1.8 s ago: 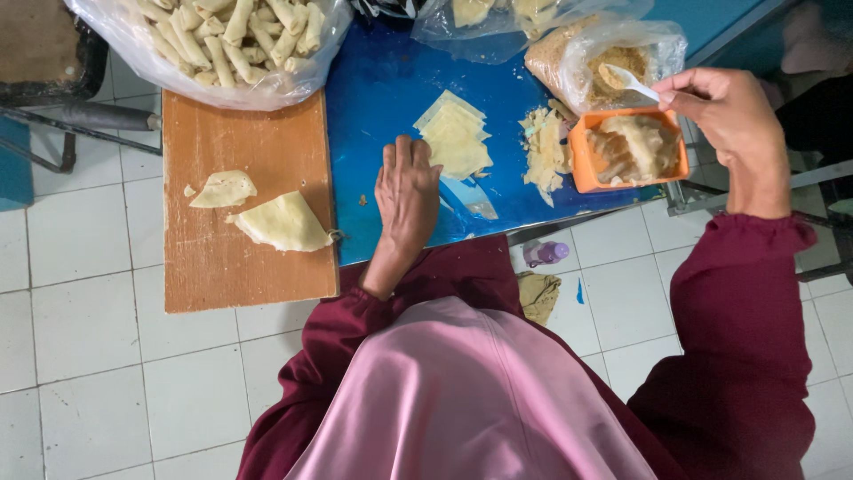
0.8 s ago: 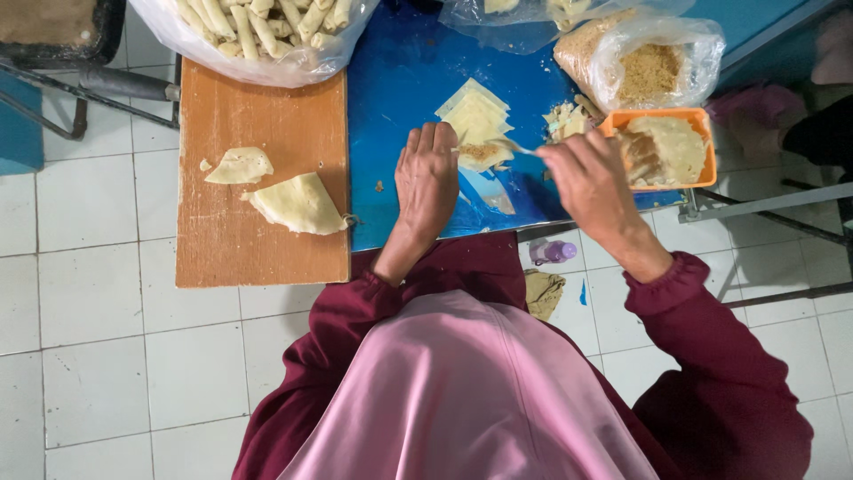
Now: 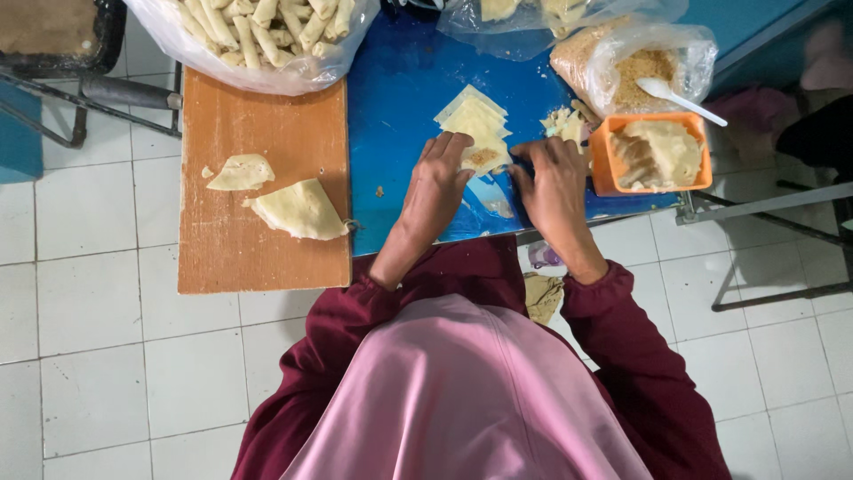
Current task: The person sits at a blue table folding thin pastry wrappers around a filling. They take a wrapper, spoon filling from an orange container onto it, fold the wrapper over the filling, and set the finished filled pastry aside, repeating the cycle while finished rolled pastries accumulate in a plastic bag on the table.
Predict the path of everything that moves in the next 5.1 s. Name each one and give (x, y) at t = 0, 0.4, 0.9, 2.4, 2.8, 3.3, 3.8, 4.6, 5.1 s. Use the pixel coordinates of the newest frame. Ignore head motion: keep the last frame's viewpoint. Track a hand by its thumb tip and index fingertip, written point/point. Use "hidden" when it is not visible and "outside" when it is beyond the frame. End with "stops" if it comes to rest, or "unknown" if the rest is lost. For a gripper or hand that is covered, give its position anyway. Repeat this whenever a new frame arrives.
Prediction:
white plastic spoon: (680, 100) (680, 100) (680, 100) (680, 100) (680, 100) (680, 100) (680, 100) (662, 88) (672, 83)
thin pastry wrapper: (480, 147) (480, 150) (481, 153) (481, 144) (484, 145) (475, 122) hidden hidden hidden
left hand: (469, 175)/(470, 143) (471, 182)/(473, 145) (478, 187)/(476, 149) (472, 145)/(470, 145) (459, 140)/(464, 132) (447, 184)/(459, 153) (446, 184)/(456, 155) (463, 180)/(464, 155) (452, 163)/(443, 143)
right hand: (512, 167)/(518, 152) (509, 161)/(507, 147) (488, 174)/(491, 158) (483, 154)/(485, 148) (501, 163)/(489, 143) (488, 126)/(467, 88) outside (689, 97)/(681, 98) (699, 85)/(692, 79)

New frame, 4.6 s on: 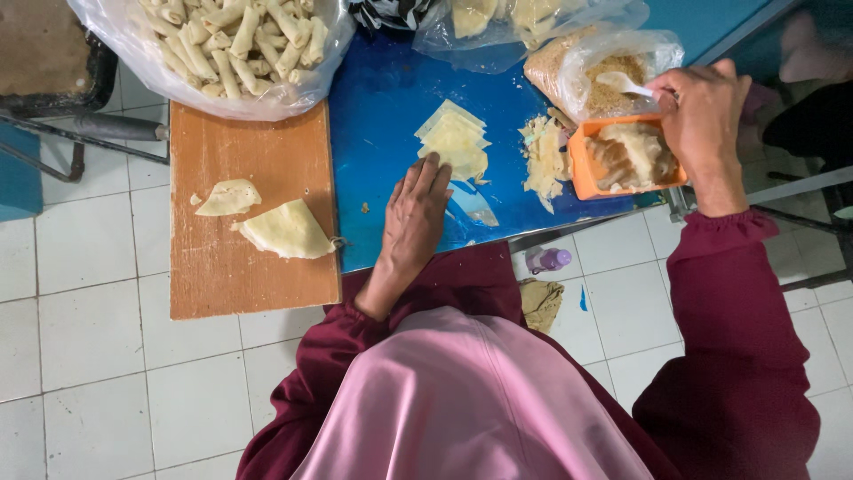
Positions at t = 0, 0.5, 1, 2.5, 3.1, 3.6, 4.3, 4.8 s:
white plastic spoon: (637, 89) (647, 84) (486, 145) (637, 90) stops
thin pastry wrapper: (456, 149) (456, 149) (456, 149) (461, 155) (462, 160) (465, 165) (468, 164) (462, 168)
left hand: (448, 191)/(447, 166) (437, 175)/(426, 156) (432, 168)/(418, 156) (438, 163)/(438, 142) (448, 171)/(449, 145) (474, 192)/(464, 155) (448, 164)/(456, 153) (448, 175)/(454, 166)
right hand: (665, 97)/(657, 98) (673, 85)/(666, 79) (507, 141)/(503, 138) (488, 161)/(494, 153) (490, 177)/(473, 155) (481, 177)/(476, 158) (475, 176)/(472, 162) (471, 181)/(474, 168)

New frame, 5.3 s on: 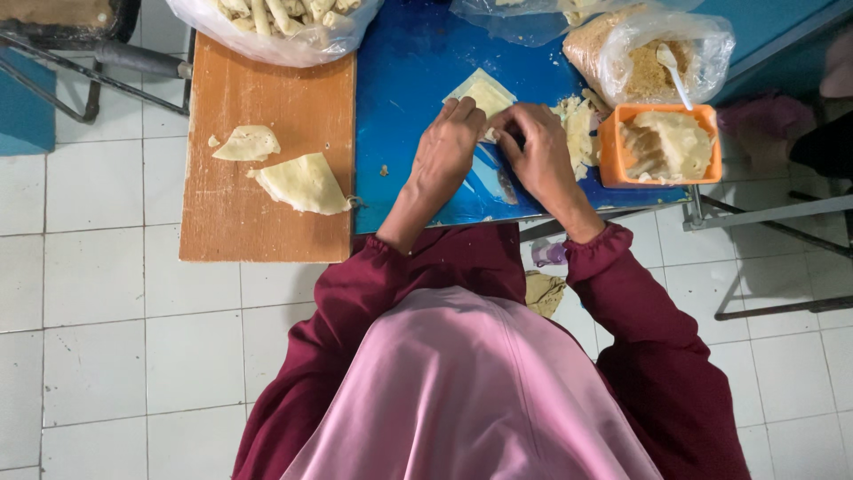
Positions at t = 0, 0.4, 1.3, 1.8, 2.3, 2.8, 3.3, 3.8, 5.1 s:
thin pastry wrapper: (489, 132) (488, 127) (486, 124) (486, 122) (484, 120) (480, 108) (473, 96) (488, 81) hidden
thin pastry wrapper: hidden hidden hidden hidden hidden hidden hidden (479, 105) (510, 111)
stack of pastry wrappers: (482, 99) (482, 99) (482, 99) (482, 99) (482, 99) (482, 99) (482, 99) (482, 99) (511, 114)
left hand: (475, 128)/(476, 127) (468, 124)/(477, 121) (479, 121)/(477, 120) (477, 117)/(477, 117) (472, 122)/(475, 113) (462, 119)/(456, 93) (457, 123)/(440, 99) (445, 117)/(437, 97) (503, 88)/(497, 82)
right hand: (497, 133)/(498, 125) (496, 131)/(502, 124) (494, 131)/(498, 121) (492, 120)/(496, 117) (491, 123)/(495, 117) (510, 120)/(496, 97) (490, 102)/(478, 89) (500, 82)/(495, 64) (696, 83)/(700, 82)

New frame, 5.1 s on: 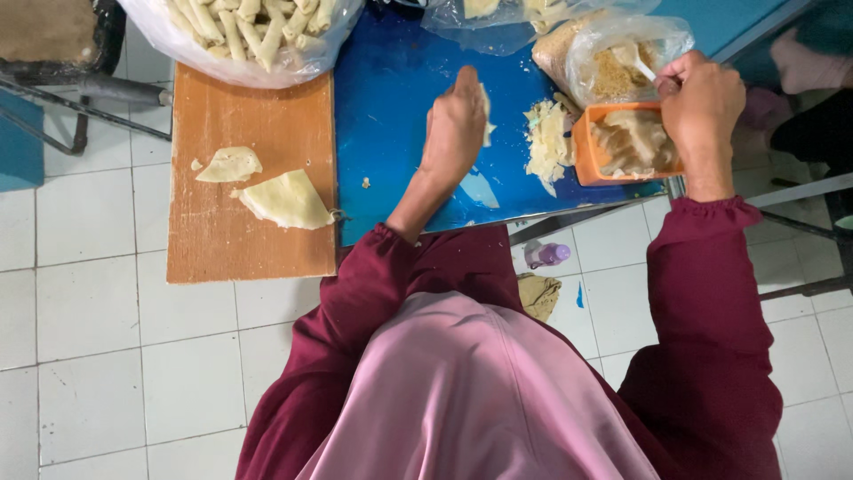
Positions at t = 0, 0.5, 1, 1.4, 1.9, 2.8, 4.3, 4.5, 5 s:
white plastic spoon: (644, 69) (641, 74) (535, 147) (470, 179) (512, 165) (617, 75) stops
thin pastry wrapper: (485, 117) (463, 166) (447, 173) stops
stack of pastry wrappers: (485, 120) (463, 166) (445, 161) stops
left hand: (477, 96)/(470, 91) (438, 156)/(433, 155) (417, 190)/(405, 152) (422, 198)/(410, 158) (430, 195)/(421, 162) (427, 195)/(417, 156) (443, 186)/(439, 179) (440, 178)/(438, 176) (434, 171)/(434, 172)
right hand: (661, 80)/(665, 79) (662, 87)/(656, 77) (568, 164)/(561, 151) (500, 185)/(498, 180) (552, 168)/(555, 167) (479, 187)/(488, 176) (457, 185)/(455, 172) (456, 184)/(457, 172) (450, 181)/(453, 169)

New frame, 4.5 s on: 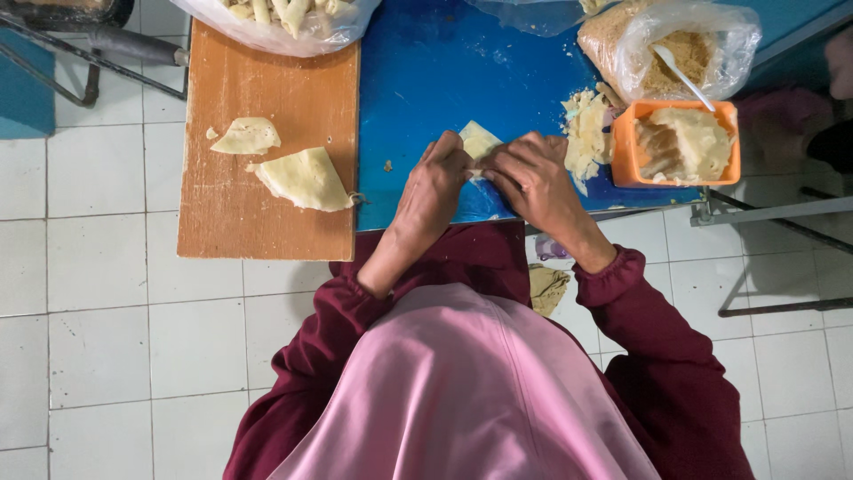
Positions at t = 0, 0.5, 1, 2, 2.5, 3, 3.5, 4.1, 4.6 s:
white plastic spoon: (682, 76) (682, 76) (682, 76) (682, 76) (682, 76) (682, 76) (672, 71) (684, 74) (664, 102)
thin pastry wrapper: (476, 167) (474, 162) (473, 161) (469, 135) (485, 116) hidden hidden hidden hidden
thin pastry wrapper: hidden hidden hidden (471, 156) (471, 156) (471, 156) (484, 156) (482, 165) (470, 174)
stack of pastry wrappers: (478, 147) (478, 147) (478, 147) (478, 147) (478, 147) (478, 147) (484, 156) (483, 167) (463, 169)
left hand: (467, 169)/(465, 168) (460, 160)/(460, 162) (458, 166)/(461, 158) (444, 185)/(454, 162) (438, 189)/(451, 164) (450, 160)/(435, 148) (466, 147)/(461, 146) (466, 161)/(464, 130) (446, 189)/(436, 146)
right hand: (482, 177)/(485, 165) (477, 173)/(482, 161) (475, 168)/(479, 154) (492, 147)/(469, 114) (486, 110)/(478, 75) (657, 12)/outside (692, 91)/(693, 89) (706, 81)/(702, 76) (694, 121)/(685, 113)

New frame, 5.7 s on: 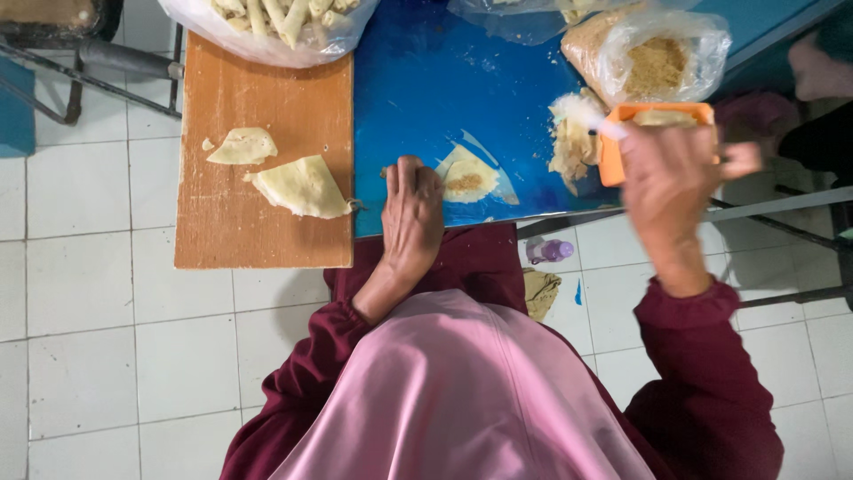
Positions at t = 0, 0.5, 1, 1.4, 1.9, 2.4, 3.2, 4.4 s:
white plastic spoon: (597, 121) (658, 81) stops
thin pastry wrapper: (467, 177) (467, 177) (468, 177) (466, 178) (470, 174) (466, 180) (466, 171) (453, 159)
left hand: (437, 188)/(435, 183) (437, 193)/(439, 179) (443, 186)/(444, 173) (462, 191)/(453, 167) (459, 184)/(460, 177) (454, 185)/(460, 175) (458, 174)/(457, 172) (456, 185)/(444, 155)
right hand: (628, 146)/(630, 148) (542, 147)/(539, 145) (495, 184)/(500, 181) (489, 189)/(481, 180) (481, 171)/(483, 169) (474, 185)/(473, 174) (469, 178)/(471, 172) (470, 167)/(456, 148)

